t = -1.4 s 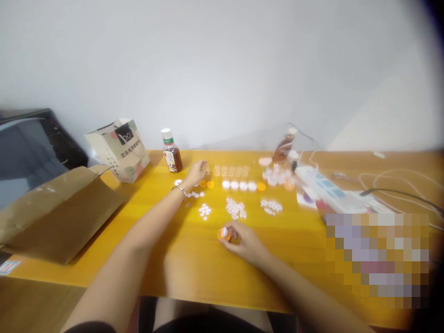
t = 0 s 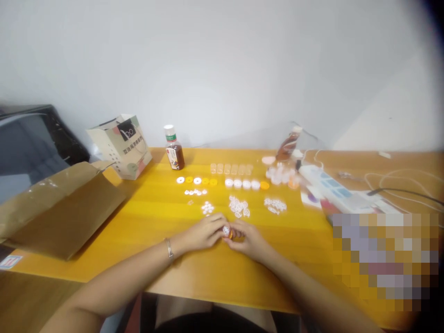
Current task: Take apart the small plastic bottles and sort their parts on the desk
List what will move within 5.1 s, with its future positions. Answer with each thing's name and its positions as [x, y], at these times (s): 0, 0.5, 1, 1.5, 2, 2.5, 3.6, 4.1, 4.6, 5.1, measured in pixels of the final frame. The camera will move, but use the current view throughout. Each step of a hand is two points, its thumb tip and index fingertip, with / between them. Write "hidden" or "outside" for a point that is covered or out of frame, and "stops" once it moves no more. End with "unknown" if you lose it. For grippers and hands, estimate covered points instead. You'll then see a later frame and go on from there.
small white nozzle head: [225, 229] [220, 219] [222, 218] [226, 209] [227, 216] [228, 217] [227, 213] [220, 206] [223, 210] [231, 214]
left hand: [226, 229]/[228, 232] [226, 224]/[222, 226] [227, 223]/[220, 227] [228, 212]/[231, 205] [224, 219]/[231, 210] [224, 219]/[230, 211] [226, 218]/[231, 212] [220, 212]/[225, 202] [222, 216]/[227, 203] [227, 220]/[234, 208]
right hand: [228, 238]/[230, 239] [230, 242]/[227, 236] [229, 224]/[227, 224] [231, 210]/[226, 211] [231, 213]/[228, 213] [229, 217]/[225, 214] [231, 210]/[234, 214] [246, 199]/[246, 201] [242, 209]/[243, 210] [236, 209]/[235, 210]

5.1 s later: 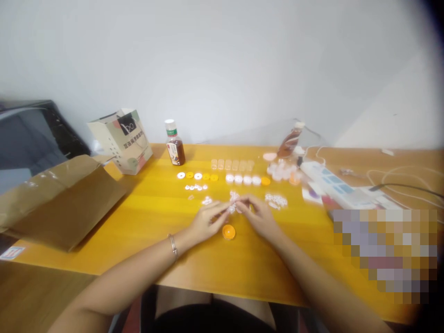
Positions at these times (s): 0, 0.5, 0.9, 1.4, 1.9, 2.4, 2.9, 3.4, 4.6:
small white nozzle head: [232, 208] [230, 207] [230, 210] [232, 210] [231, 209] [256, 190] hidden hidden hidden
left hand: [227, 214]/[235, 202] [227, 209]/[229, 214] [229, 209]/[230, 218] [231, 210]/[229, 220] [231, 209]/[230, 219] [227, 207]/[227, 215] [229, 208]/[229, 214] [228, 206]/[229, 213] [226, 243]/[232, 230]
right hand: [237, 203]/[236, 204] [233, 210]/[231, 209] [233, 208]/[234, 214] [235, 206]/[237, 213] [233, 206]/[233, 207] [256, 187]/[255, 192] [244, 191]/[243, 196] [244, 193]/[240, 189] [277, 201]/[293, 210]

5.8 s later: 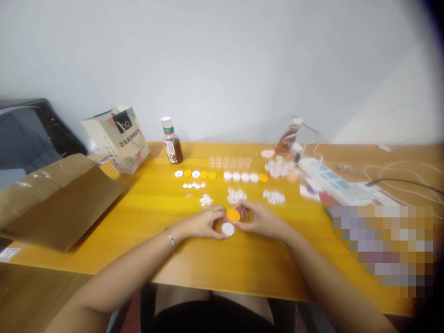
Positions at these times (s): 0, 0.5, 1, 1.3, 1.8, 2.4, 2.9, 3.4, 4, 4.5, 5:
small orange bottle body: [233, 216] [233, 175] [228, 173] stops
left hand: [227, 238]/[230, 225] [227, 236]/[233, 224] [227, 236]/[233, 225] [227, 237]/[233, 224] [227, 232]/[228, 225] [228, 225]/[226, 227] [212, 203]/[211, 204] [205, 196]/[206, 198] [227, 222]/[229, 221] [231, 226]/[230, 224] [232, 225]/[230, 224]
right hand: [237, 221]/[236, 215] [234, 179]/[236, 175] [227, 176]/[230, 172] [231, 189]/[231, 189] [236, 237]/[230, 222] [229, 230]/[232, 224] [230, 230]/[231, 224] [230, 229]/[232, 224] [229, 229]/[231, 224] [230, 230]/[233, 224] [233, 228]/[234, 224]

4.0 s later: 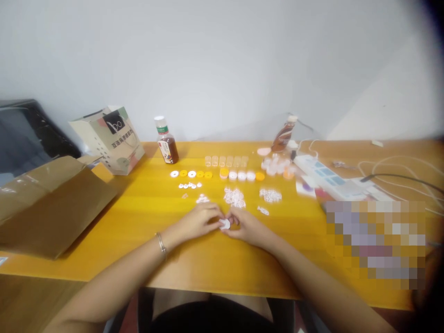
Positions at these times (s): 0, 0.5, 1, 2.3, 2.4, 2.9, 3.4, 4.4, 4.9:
left hand: [223, 222]/[225, 221] [228, 225]/[227, 224] [229, 224]/[226, 223] [200, 198]/[200, 199] [201, 199]/[200, 200] [214, 212]/[214, 210] [220, 219]/[222, 220] [224, 221]/[224, 221] [193, 191]/[191, 192]

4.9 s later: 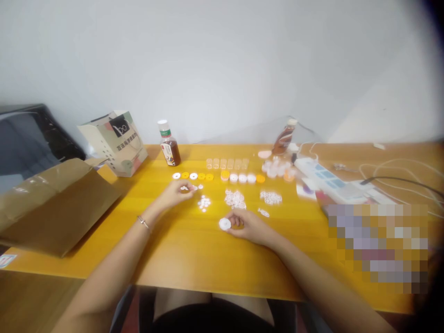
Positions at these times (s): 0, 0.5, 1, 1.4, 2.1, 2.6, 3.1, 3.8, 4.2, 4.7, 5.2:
white plastic base disc: [225, 224] [225, 224] [226, 222] [226, 224] [176, 175] stops
small white round plug: hidden hidden hidden hidden [225, 226] [225, 226] [227, 225] [188, 186] [180, 186] stops
small orange bottle with clear cap: [289, 175] [289, 175] [289, 175] [289, 175] [289, 175] [289, 175] [288, 174] [256, 199] [225, 224] [226, 223] [226, 220]
left hand: [194, 193]/[193, 194] [186, 199]/[184, 201] [207, 208]/[210, 207] [219, 224]/[224, 226] [173, 177]/[175, 179] [177, 177]/[179, 176] [227, 231]/[230, 229] [190, 187]/[192, 189] [178, 186]/[179, 185] [207, 208]/[207, 204] [229, 230]/[222, 223]
right hand: [228, 229]/[227, 225] [230, 230]/[227, 224] [229, 228]/[227, 222] [227, 228]/[226, 224] [235, 207]/[231, 205] [262, 188]/[259, 186] [282, 177]/[284, 168] unknown

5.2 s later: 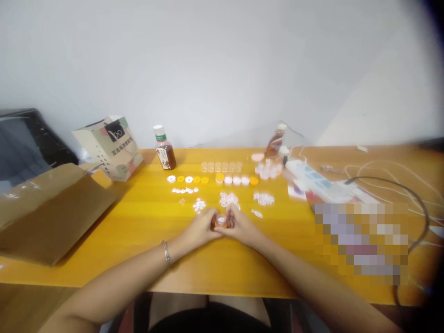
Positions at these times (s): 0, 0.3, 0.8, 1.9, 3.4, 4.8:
left hand: [225, 231]/[218, 224] [223, 233]/[216, 228] [221, 240]/[219, 232] [221, 239]/[223, 228] [222, 239]/[222, 228] [223, 233]/[223, 219]
right hand: [217, 228]/[227, 220] [216, 227]/[227, 228] [222, 232]/[226, 230] [226, 234]/[219, 220] [222, 234]/[218, 223] [220, 233]/[224, 229]

